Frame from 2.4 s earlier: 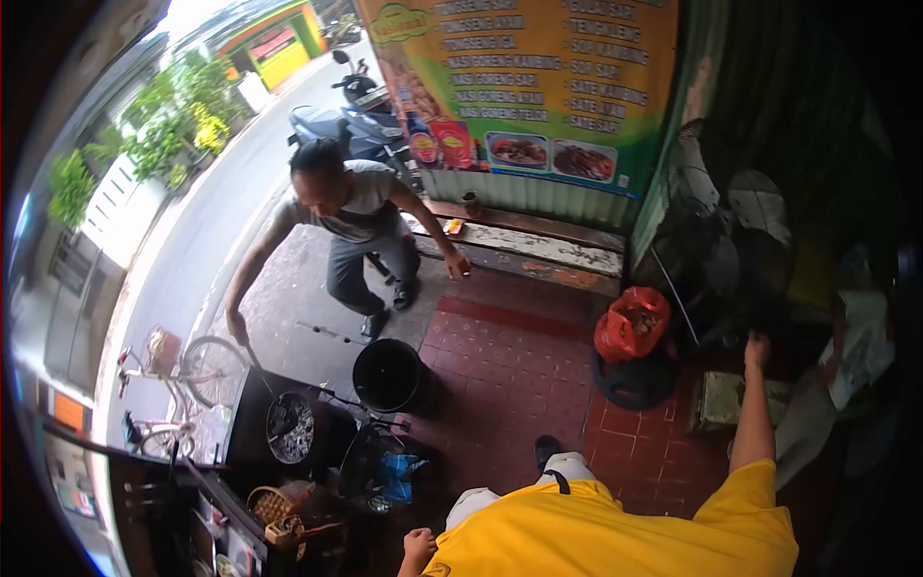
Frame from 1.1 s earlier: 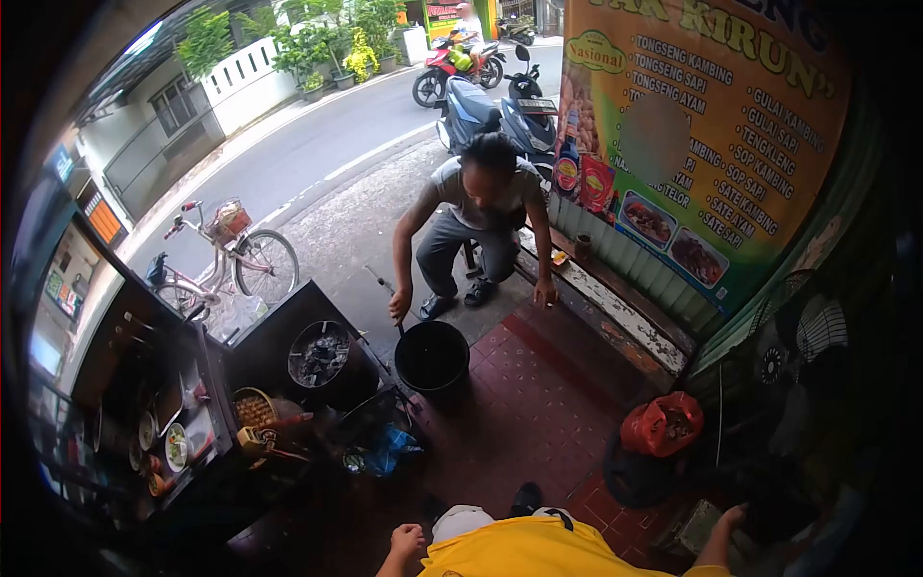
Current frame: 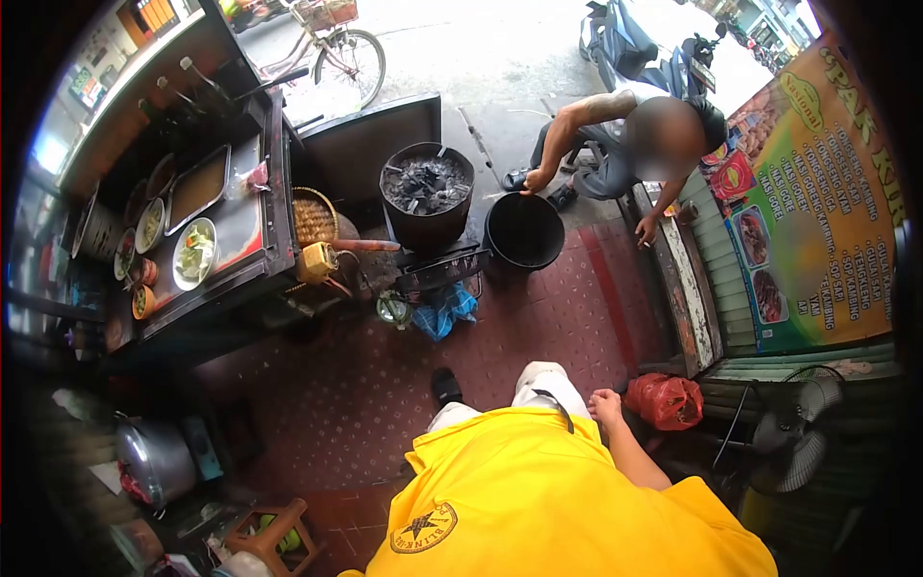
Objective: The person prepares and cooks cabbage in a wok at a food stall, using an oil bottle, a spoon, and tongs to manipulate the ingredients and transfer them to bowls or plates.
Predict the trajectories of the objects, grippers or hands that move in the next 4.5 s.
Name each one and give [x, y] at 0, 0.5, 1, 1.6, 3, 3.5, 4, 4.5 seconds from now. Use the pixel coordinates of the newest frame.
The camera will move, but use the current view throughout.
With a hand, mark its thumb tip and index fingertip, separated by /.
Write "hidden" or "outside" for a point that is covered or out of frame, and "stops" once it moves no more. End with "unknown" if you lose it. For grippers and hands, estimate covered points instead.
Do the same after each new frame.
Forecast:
right hand: [593, 396]/[593, 393] [563, 342]/[562, 343] [544, 280]/[543, 280] [532, 306]/[538, 308] [526, 290]/[523, 295] [540, 330]/[538, 334] [529, 312]/[526, 316] [532, 317]/[530, 321]

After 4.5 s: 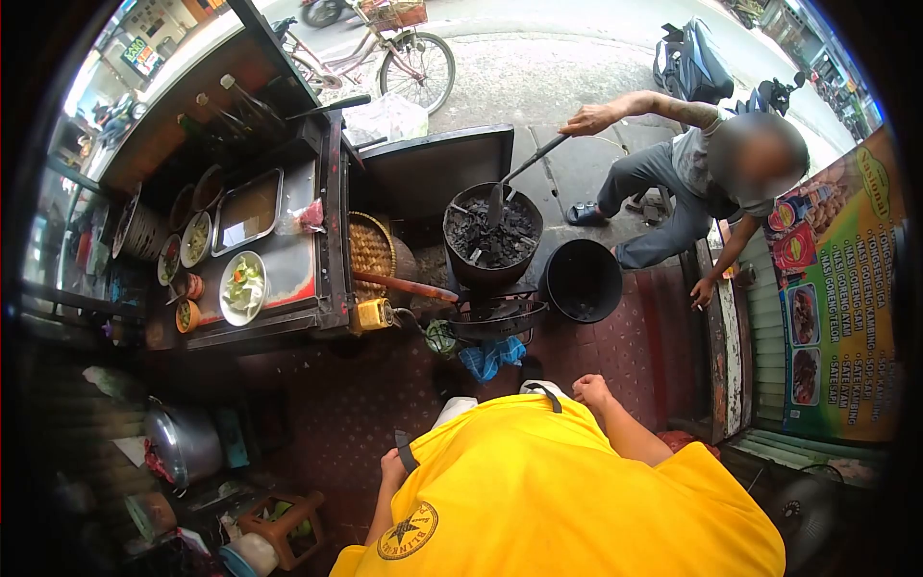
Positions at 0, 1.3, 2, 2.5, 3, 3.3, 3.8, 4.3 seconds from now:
left hand: [410, 451]/[409, 449] [419, 452]/[420, 449] [381, 315]/[372, 326] [398, 344]/[394, 347] [446, 497]/[444, 496] [432, 484]/[430, 482] [411, 526]/[415, 525] [441, 551]/[447, 549]
right hand: [577, 385]/[574, 388] [581, 386]/[579, 389] [606, 365]/[602, 367] [599, 410]/[599, 411] [581, 344]/[588, 342] [540, 368]/[545, 368] [424, 404]/[428, 402] [374, 346]/[378, 335]

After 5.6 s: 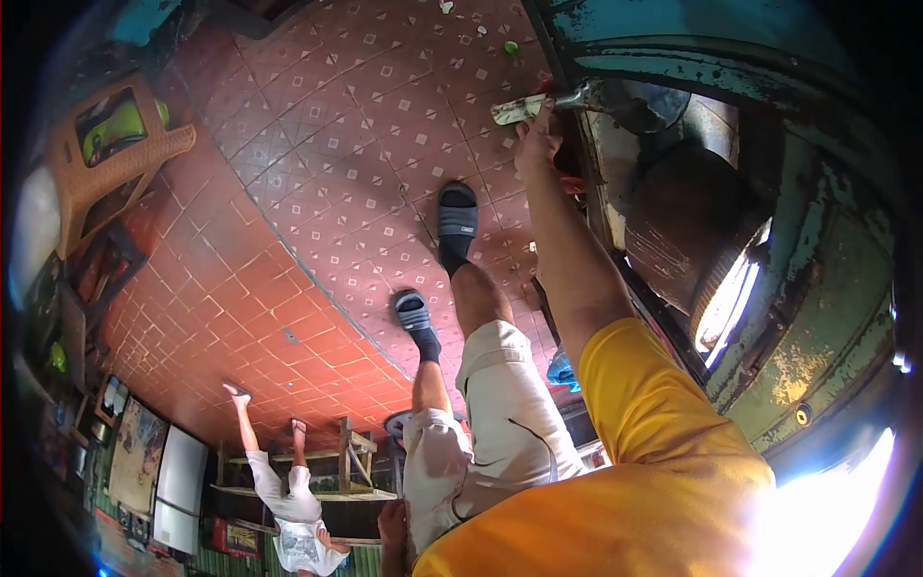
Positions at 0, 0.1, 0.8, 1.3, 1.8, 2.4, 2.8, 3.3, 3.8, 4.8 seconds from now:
small metal wok with pale handle: [645, 101] [646, 102] [639, 142] [531, 401] [617, 513] [732, 404] [713, 419] [719, 409] stops
left hand: [400, 505]/[400, 500] [401, 506]/[401, 501] [339, 484]/[334, 478] [290, 438]/[276, 421] [355, 427]/[347, 412] [392, 435]/[388, 426] [406, 438]/[402, 428] [434, 459]/[427, 448] [470, 482]/[466, 471] [509, 428]/[503, 415]
right hand: [536, 102]/[539, 107] [521, 105]/[526, 106] [633, 233]/[635, 233] [574, 499]/[585, 482] [632, 573]/[637, 565] [705, 469]/[706, 465] [681, 487]/[680, 481] [681, 478]/[679, 474] [603, 473]/[603, 472] [735, 524]/[749, 510]

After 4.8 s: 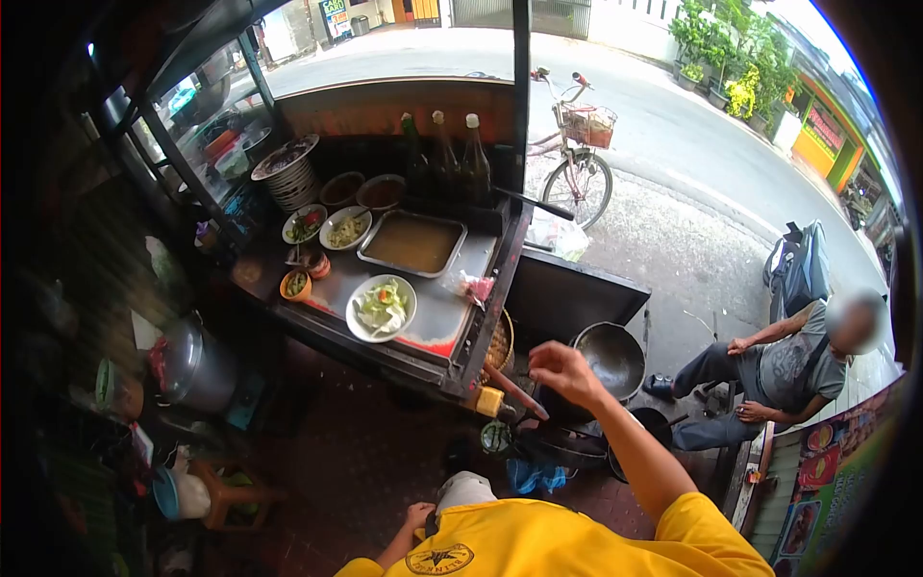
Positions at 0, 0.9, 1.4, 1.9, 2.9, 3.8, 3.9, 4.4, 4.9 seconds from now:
clear glass bottle of yellow oil: [475, 163] [481, 155] [634, 233] [709, 379] [716, 357] [715, 369] [716, 366] [703, 372] [672, 345]
left hand: [435, 506]/[434, 505] [387, 497]/[389, 496] [392, 485]/[395, 484] [410, 492]/[412, 490] [405, 501]/[407, 500] [404, 498]/[407, 499] [404, 499]/[407, 499] [409, 505]/[411, 505] [415, 500]/[416, 501]
right hand: [533, 376]/[532, 358] [466, 161]/[491, 143] [620, 226]/[645, 194] [694, 388]/[698, 371] [703, 376]/[704, 357] [709, 381]/[708, 357] [709, 380]/[706, 356] [696, 386]/[700, 367] [679, 334]/[668, 310]

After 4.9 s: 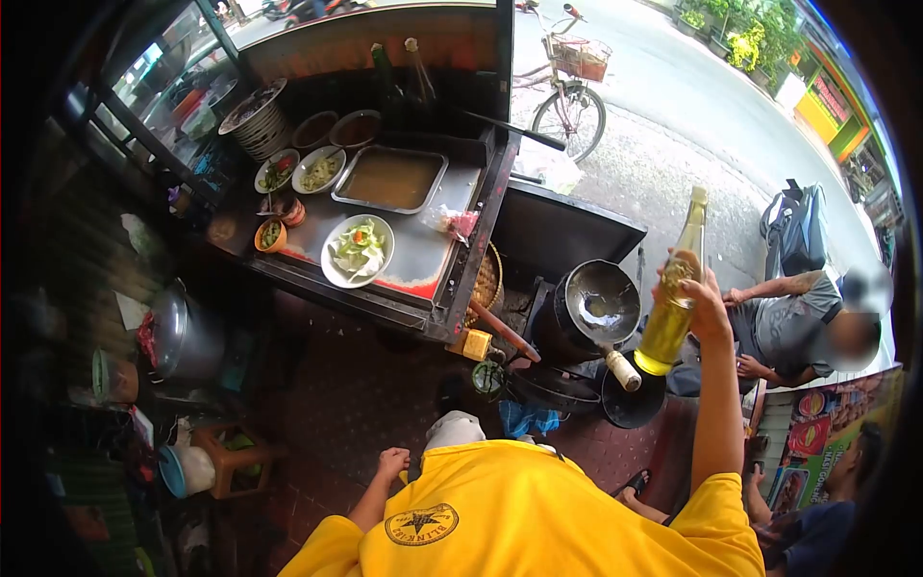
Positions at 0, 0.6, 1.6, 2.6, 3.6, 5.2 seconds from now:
clear glass bottle of yellow oil: [674, 293] [475, 90] [458, 91] stops
small orange bowl of green paste: [270, 235] [270, 235] [270, 235] [270, 235] [270, 235] [251, 238]
pinch of pale sliced onion: hidden hidden hidden [305, 129] [613, 297] [595, 305]
left hand: [407, 450]/[408, 451] [394, 449]/[396, 450] [389, 426]/[395, 428] [376, 428]/[381, 429] [384, 451]/[387, 449] [266, 231]/[234, 238]
right hand: [682, 282]/[670, 254] [451, 85]/[482, 62] [350, 111]/[351, 101] [313, 125]/[314, 122] [623, 295]/[622, 287] [616, 456]/[628, 447]

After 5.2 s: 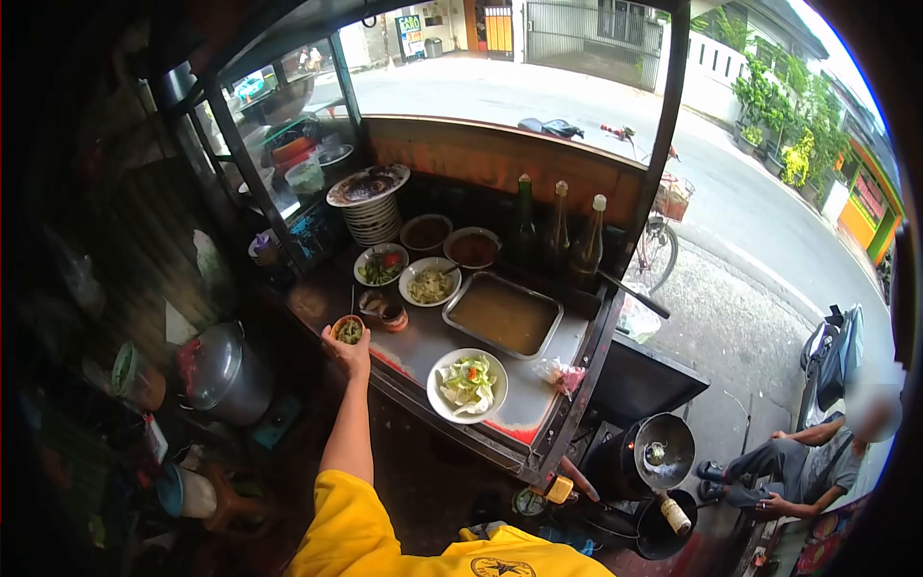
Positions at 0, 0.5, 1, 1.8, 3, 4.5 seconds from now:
small orange bowl of green paste: [348, 332] [402, 414] [583, 497] [609, 496] [555, 506] [530, 517]
small metal spoon: hidden hidden [603, 497] [608, 491] [683, 451] [657, 429]
left hand: [366, 330]/[329, 325] [436, 431]/[378, 387] [592, 523]/[577, 460] [610, 518]/[617, 469] [565, 529]/[555, 480] [551, 532]/[519, 499]
right hand: outside/[656, 576] [711, 482]/[717, 474] [631, 519]/[629, 501] [658, 513]/[656, 503] [701, 472]/[701, 464] [685, 452]/[684, 449]

